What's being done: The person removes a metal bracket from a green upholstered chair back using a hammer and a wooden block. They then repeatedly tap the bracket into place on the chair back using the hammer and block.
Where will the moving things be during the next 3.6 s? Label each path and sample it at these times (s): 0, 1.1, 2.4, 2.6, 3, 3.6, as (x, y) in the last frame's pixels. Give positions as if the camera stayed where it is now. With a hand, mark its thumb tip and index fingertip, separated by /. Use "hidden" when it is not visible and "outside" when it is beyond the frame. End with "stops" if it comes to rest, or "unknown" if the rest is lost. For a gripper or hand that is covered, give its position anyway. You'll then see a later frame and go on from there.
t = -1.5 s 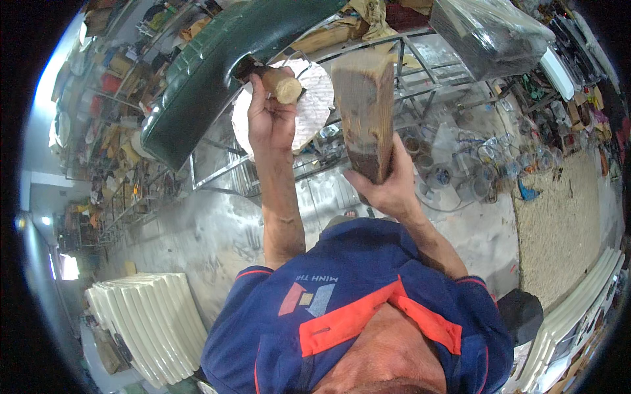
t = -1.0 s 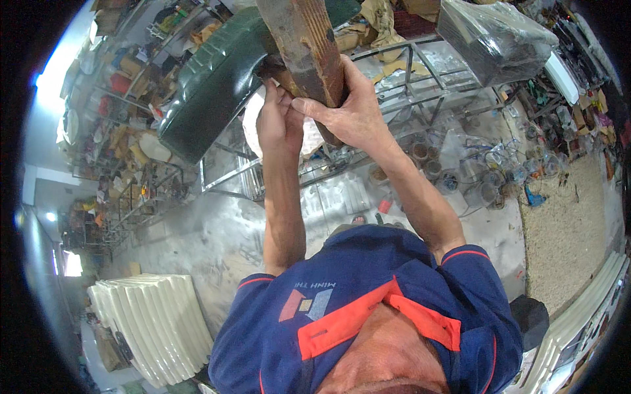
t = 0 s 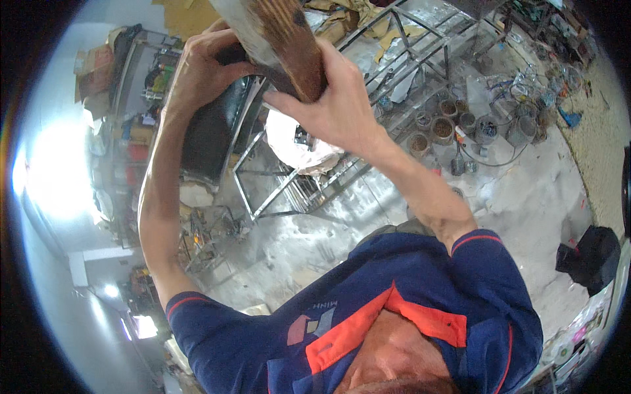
wooden block mallet: (278, 41) (340, 57) (352, 53) (348, 43) (356, 48) (386, 78)
chisel with wooden handle: hidden (250, 56) (291, 83) (290, 81) (288, 91) (267, 78)
left hand: (251, 71)/(250, 41) (252, 73)/(256, 39) (331, 106)/(295, 89) (328, 101)/(297, 80) (322, 110)/(299, 85) (275, 91)/(261, 60)
right hand: (268, 98)/(297, 49) (325, 109)/(351, 77) (327, 110)/(343, 70) (321, 106)/(340, 66) (333, 106)/(346, 68) (378, 120)/(384, 92)

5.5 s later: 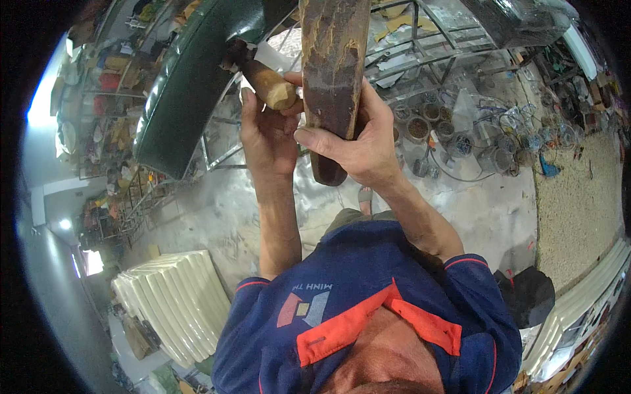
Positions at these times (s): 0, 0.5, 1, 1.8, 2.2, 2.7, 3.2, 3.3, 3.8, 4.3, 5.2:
wooden block mallet: (332, 77) (355, 71) (354, 70) (372, 109) (371, 122) (367, 115) (354, 112) (349, 112) (328, 100) (302, 86) (361, 162)
chisel with wooden handle: (264, 82) (259, 61) (257, 51) (289, 82) (295, 101) (275, 87) (258, 68) (248, 64) (260, 54) (254, 58) (302, 149)
left hand: (245, 95)/(267, 83) (236, 74)/(253, 49) (234, 66)/(242, 50) (275, 96)/(302, 71) (282, 122)/(317, 92) (247, 100)/(286, 66) (233, 74)/(259, 47) (228, 71)/(254, 41) (243, 70)/(259, 49) (241, 68)/(256, 51) (334, 175)/(329, 147)
right hand: (294, 136)/(310, 77) (318, 138)/(337, 87) (316, 148)/(351, 92) (337, 162)/(368, 124) (342, 170)/(369, 138) (341, 163)/(368, 130) (334, 162)/(361, 132) (331, 163)/(359, 131) (305, 155)/(341, 109) (302, 138)/(329, 101) (363, 208)/(368, 157)

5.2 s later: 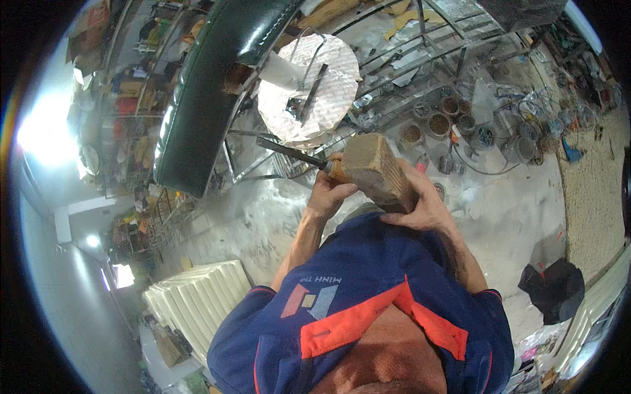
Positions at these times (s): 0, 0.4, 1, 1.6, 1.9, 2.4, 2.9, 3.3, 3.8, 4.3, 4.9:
wooden block mallet: (380, 173) (395, 169) (419, 167) (438, 167) (443, 172) (437, 184) (431, 197) (426, 172) (393, 145) (313, 70) (287, 42)
chisel with wooden handle: (320, 164) (334, 177) (362, 173) (384, 159) (390, 163) (375, 171) (371, 169) (347, 139) (318, 115) (273, 78) (270, 64)
left hand: (354, 188)/(348, 159) (370, 196)/(362, 170) (392, 190)/(386, 169) (408, 177)/(405, 162) (412, 181)/(410, 166) (397, 183)/(396, 169) (393, 180)/(392, 166) (370, 158)/(379, 139) (355, 128)/(350, 114) (279, 91)/(302, 59) (253, 73)/(277, 45)
right hand: (385, 220)/(387, 167) (403, 220)/(396, 171) (423, 219)/(418, 180) (434, 221)/(435, 180) (436, 225)/(439, 186) (435, 234)/(439, 196) (434, 252)/(433, 196) (418, 240)/(419, 173) (394, 216)/(397, 153) (323, 150)/(330, 91) (284, 95)/(313, 39)

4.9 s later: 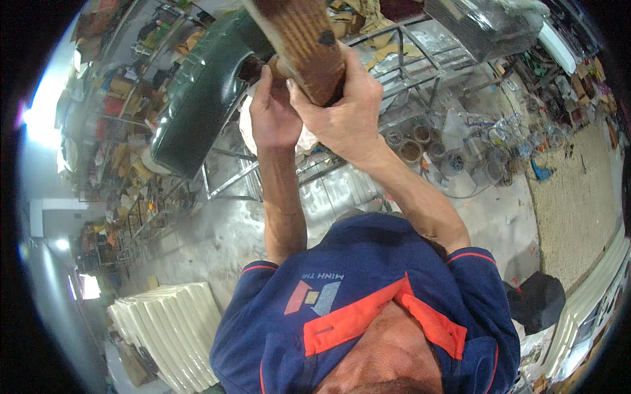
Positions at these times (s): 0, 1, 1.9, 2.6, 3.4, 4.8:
wooden block mallet: (301, 44) (321, 32) (327, 26) (299, 37) (369, 93) (330, 95)
chisel with wooden handle: (275, 67) (275, 66) (269, 72) (254, 61) (277, 91) (272, 73)
left hand: (260, 72)/(283, 52) (238, 60)/(220, 31) (250, 54)/(222, 46) (259, 80)/(258, 44) (290, 101)/(272, 74) (277, 88)/(260, 62)
right hand: (290, 86)/(320, 45) (295, 76)/(330, 34) (291, 85)/(326, 45) (280, 80)/(313, 38) (348, 128)/(358, 100) (312, 146)/(323, 110)

